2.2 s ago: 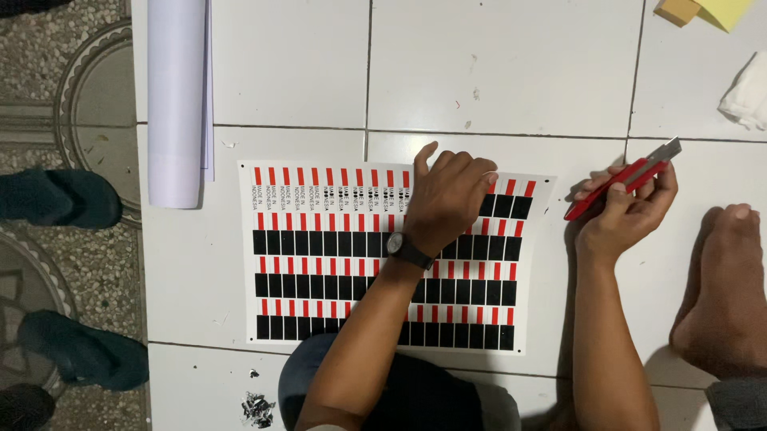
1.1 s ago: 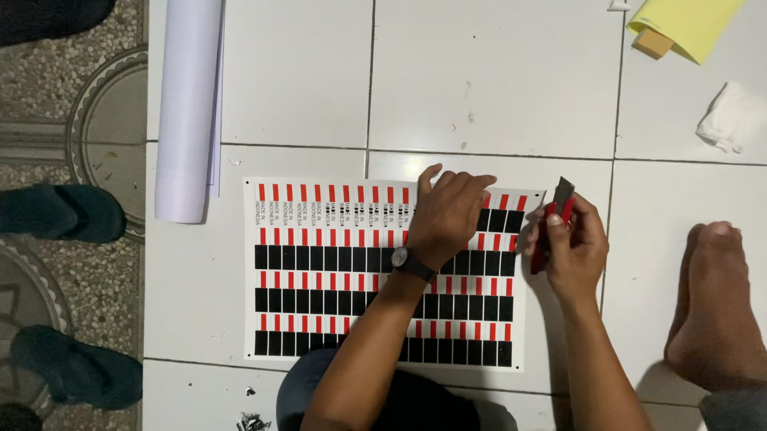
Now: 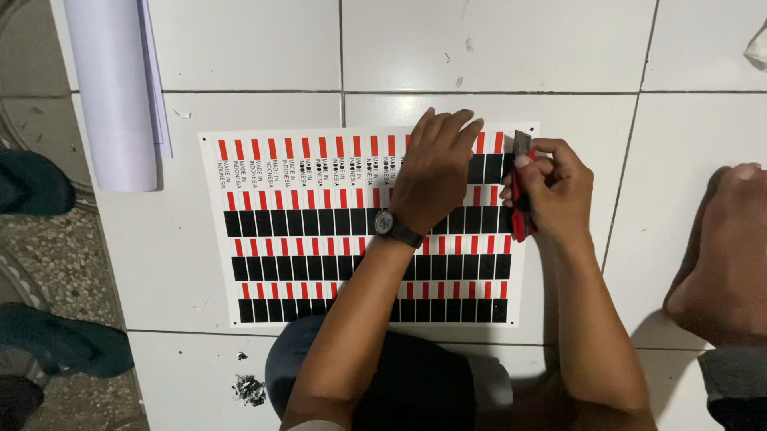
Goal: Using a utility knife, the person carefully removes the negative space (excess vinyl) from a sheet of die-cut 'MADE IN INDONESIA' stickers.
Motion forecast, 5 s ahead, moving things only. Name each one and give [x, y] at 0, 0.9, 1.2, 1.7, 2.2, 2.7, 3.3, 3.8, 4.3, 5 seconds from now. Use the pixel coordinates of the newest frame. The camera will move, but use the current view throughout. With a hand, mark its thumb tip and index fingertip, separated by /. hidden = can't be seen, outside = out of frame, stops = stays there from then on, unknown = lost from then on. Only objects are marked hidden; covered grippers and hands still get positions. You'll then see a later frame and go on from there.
red utility knife: [520, 186] [511, 174] [511, 173] [511, 172] [513, 171] [514, 170] [525, 147] [509, 135] stops
left hand: [456, 144]/[480, 123] [472, 137]/[492, 117] [475, 138]/[494, 117] [473, 139]/[492, 113] [473, 139]/[494, 116] [473, 140]/[492, 118] [458, 130]/[477, 115] [472, 149]/[469, 125] [465, 142]/[468, 126] [456, 132]/[468, 131]
right hand: [521, 158]/[525, 156] [504, 171]/[510, 162] [504, 169]/[510, 158] [505, 169]/[509, 161] [505, 169]/[509, 159] [505, 169]/[508, 157] [520, 149]/[520, 144] [503, 138]/[507, 137] stops

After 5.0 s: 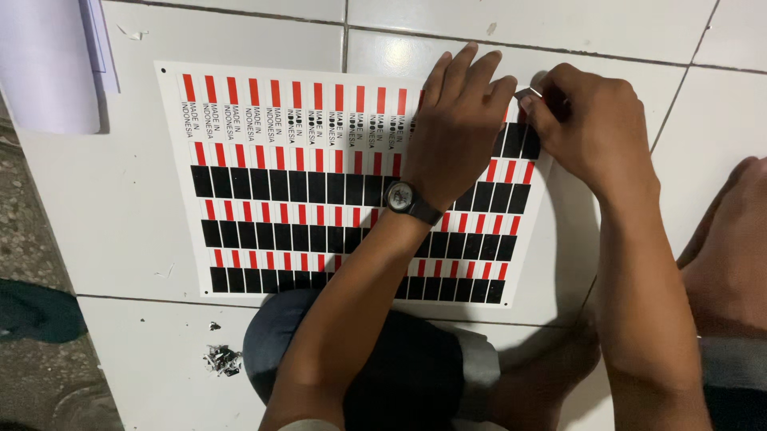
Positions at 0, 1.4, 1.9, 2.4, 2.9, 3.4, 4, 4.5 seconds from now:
red utility knife: [539, 98] [572, 114] [575, 117] [576, 118] [550, 104] [540, 101] [538, 105] [535, 110]
left hand: [488, 89]/[502, 90] [494, 93]/[495, 103] [495, 93]/[496, 101] [494, 95]/[498, 106] [485, 95]/[492, 107] [487, 93]/[492, 106] [489, 96]/[490, 109] [496, 97]/[500, 97]
right hand: [533, 101]/[542, 102] [519, 97]/[538, 97] [516, 93]/[541, 105] [514, 93]/[541, 110] [534, 100]/[543, 89] [525, 99]/[540, 89] [521, 100]/[541, 99] [518, 100]/[540, 102]

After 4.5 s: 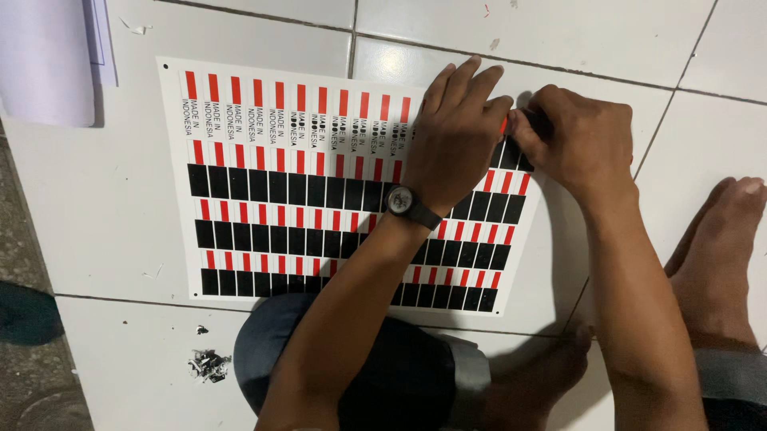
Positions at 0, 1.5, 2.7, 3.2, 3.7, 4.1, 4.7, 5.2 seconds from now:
red utility knife: [535, 121] [538, 118] [537, 128] [538, 146] [538, 151] [540, 150] [549, 152] [543, 168]
left hand: [499, 106]/[503, 106] [496, 102]/[498, 113] [489, 102]/[495, 112] [481, 101]/[492, 113] [481, 103]/[490, 116] [491, 120]/[496, 132] [486, 110]/[499, 119] [488, 110]/[498, 126]
right hand: [519, 111]/[539, 114] [519, 106]/[539, 110] [518, 120]/[535, 120] [525, 139]/[540, 145] [524, 147]/[541, 154] [520, 146]/[537, 150] [542, 156]/[545, 140] [532, 167]/[534, 149]

